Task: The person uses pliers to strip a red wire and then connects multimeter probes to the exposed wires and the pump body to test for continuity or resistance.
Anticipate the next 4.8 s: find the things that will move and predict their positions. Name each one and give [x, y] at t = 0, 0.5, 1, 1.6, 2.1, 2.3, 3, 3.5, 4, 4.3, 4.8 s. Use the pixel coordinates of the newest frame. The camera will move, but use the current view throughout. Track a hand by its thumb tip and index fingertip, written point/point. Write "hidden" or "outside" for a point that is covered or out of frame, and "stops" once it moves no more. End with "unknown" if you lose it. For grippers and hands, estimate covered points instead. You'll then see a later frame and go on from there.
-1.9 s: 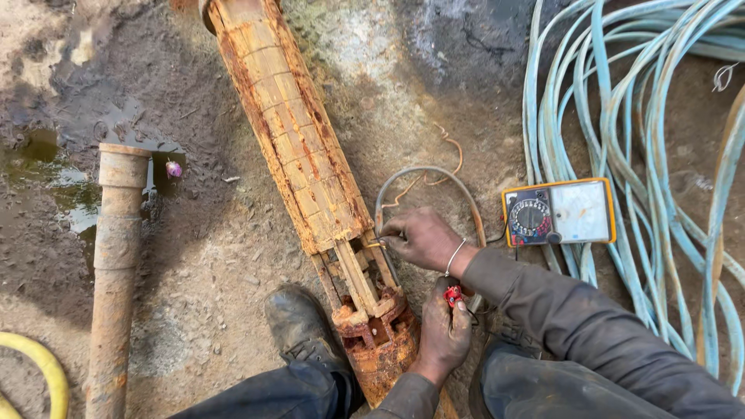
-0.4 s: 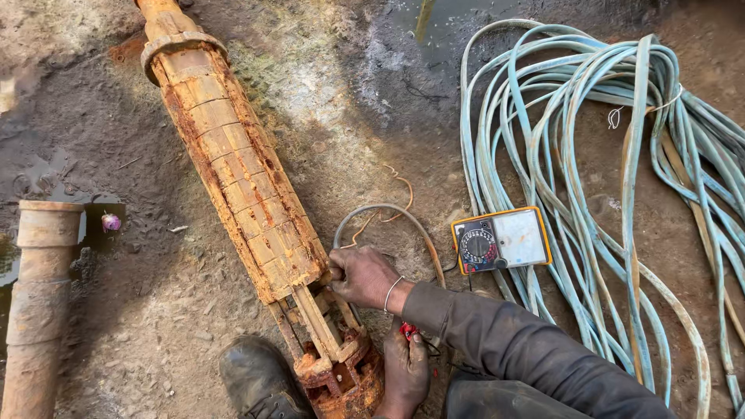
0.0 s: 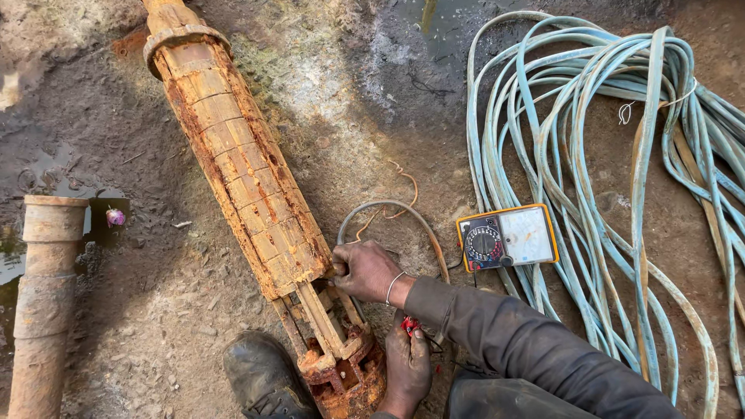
red multimeter probe: [410, 327] [379, 294] [343, 224] [347, 230] stops
black multimeter probe: [339, 268] [463, 273] [396, 323] [385, 347] [382, 349] [381, 348] [389, 348] stops
looped grey pump cable: [405, 207] [409, 208] [433, 220] [441, 216] stops
left hand: [418, 324]/[419, 299] [375, 286]/[392, 287] [316, 189]/[353, 206] [322, 204]/[352, 212] [325, 204]/[353, 211] [324, 206]/[350, 212] stops
right hand: [334, 277]/[343, 272] [459, 277]/[452, 259] [385, 332]/[382, 322] [373, 356]/[373, 346] [368, 360]/[367, 349] [363, 357]/[362, 344] [374, 351]/[362, 340] [369, 351]/[356, 342] [373, 357]/[360, 344] [374, 357]/[363, 346] [375, 354]/[366, 344]

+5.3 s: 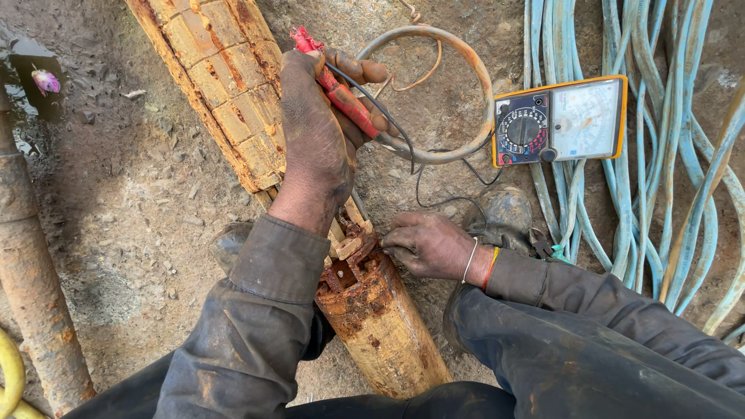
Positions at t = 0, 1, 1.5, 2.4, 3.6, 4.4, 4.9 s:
red multimeter probe: [343, 99] [337, 97] [335, 96] [450, 155] [460, 169] [461, 170] [372, 114]
black multimeter probe: [396, 246] [511, 175] [512, 169] [551, 194] [524, 197] [516, 202] [426, 241]
looped grey pump cable: [483, 73] [484, 71] [484, 71] [447, 55] [443, 54] [442, 53] [464, 74]
left hand: [303, 52]/[350, 69] [298, 57]/[342, 70] [292, 54]/[336, 67] [462, 162]/[460, 147] [470, 183]/[467, 151] [473, 186]/[466, 150] [359, 80]/[389, 80]
right hand: [384, 252]/[372, 242] [504, 173]/[506, 157] [500, 164]/[509, 156] [520, 181]/[529, 160] [500, 186]/[506, 176] [494, 196]/[497, 191] [420, 250]/[404, 233]

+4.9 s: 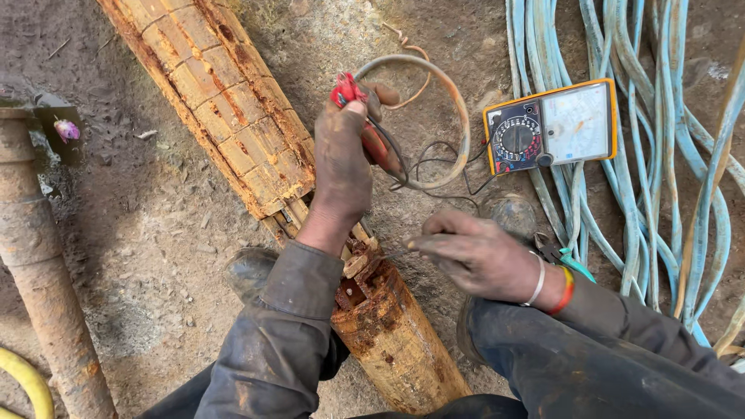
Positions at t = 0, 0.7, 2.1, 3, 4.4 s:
red multimeter probe: [370, 135] [382, 141] stops
black multimeter probe: [433, 251] [405, 260] [403, 265] [415, 258] [431, 243]
left hand: [355, 104]/[384, 102] [370, 111]/[401, 104] [372, 114]/[401, 107] [372, 112]/[401, 107] [369, 114]/[393, 114]
right hand: [428, 260]/[411, 245] [387, 267]/[380, 257] [383, 273]/[383, 263] [394, 269]/[400, 262] [430, 248]/[437, 243]

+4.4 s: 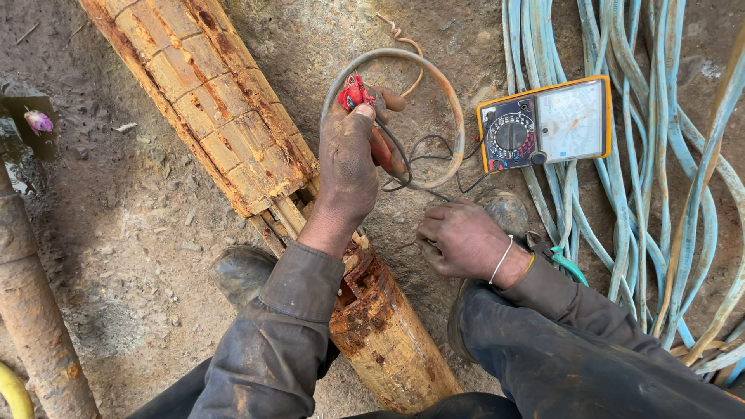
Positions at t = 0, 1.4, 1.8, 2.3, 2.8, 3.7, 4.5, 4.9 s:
black multimeter probe: [424, 241] [424, 251] [415, 246] [410, 265] [387, 262] [393, 265] stops
left hand: [361, 109]/[385, 109] [363, 106]/[394, 106] [354, 99]/[377, 107] [350, 96]/[384, 98] [355, 99]/[387, 101] [358, 100]/[387, 100] stops
right hand: [423, 246]/[429, 240] [414, 260]/[416, 252] [399, 251]/[399, 243] [403, 275]/[397, 265] [381, 272]/[378, 261] [389, 272]/[386, 260] stops

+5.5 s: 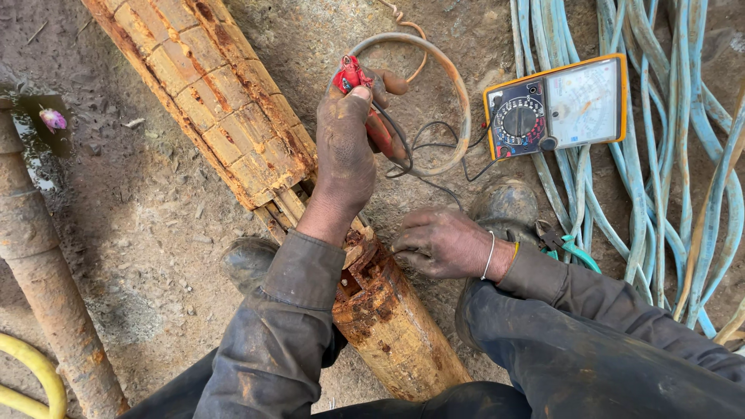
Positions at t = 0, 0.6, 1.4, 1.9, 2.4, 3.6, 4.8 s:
red multimeter probe: [375, 121] [378, 121] [377, 123] [380, 123] [378, 122] [338, 99] [256, 67]
black multimeter probe: [410, 250] [415, 257] [421, 244] [417, 249] [411, 245] [393, 204] [337, 188]
looped grey pump cable: [456, 73] [458, 73] [457, 74] [458, 73] [457, 74] [451, 79] [426, 46]
left hand: [358, 89]/[393, 87] [365, 88]/[394, 90] [363, 91]/[388, 94] [364, 89]/[394, 86] [364, 89]/[396, 90] [294, 55]/[333, 72] [192, 15]/[246, 27]
right hand: [407, 260]/[397, 247] [407, 271]/[401, 261] [407, 262]/[407, 255] [409, 264]/[410, 257] [409, 254]/[408, 247] [384, 212]/[387, 203] [319, 194]/[311, 178]

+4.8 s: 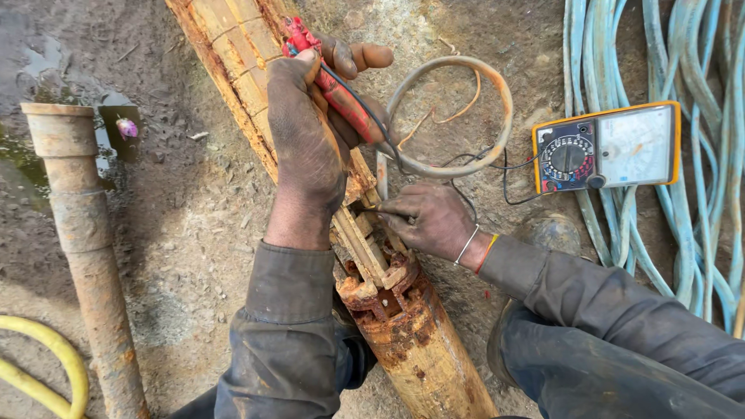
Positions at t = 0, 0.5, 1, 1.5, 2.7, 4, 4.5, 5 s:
red multimeter probe: [343, 100] [347, 102] [367, 108] [382, 109] [391, 116] stops
black multimeter probe: [390, 213] [396, 208] [468, 273] [453, 275] [420, 287] [415, 292] [417, 290] [449, 279]
looped grey pump cable: [504, 91] [501, 92] [517, 102] [523, 101] [516, 103] [514, 108] [519, 108] [520, 111]
left hand: [298, 54]/[339, 66] [299, 53]/[342, 63] [325, 55]/[365, 79] [349, 66]/[383, 72] [361, 74]/[396, 84] [370, 81]/[397, 90] [372, 78]/[401, 89] [361, 80]/[395, 90]
right hand: [373, 217]/[366, 202] [371, 208]/[371, 196] [435, 282]/[433, 268] [404, 279]/[405, 267] [433, 305]/[398, 279] [430, 302]/[403, 294] [423, 301]/[402, 293] [451, 292]/[447, 271]

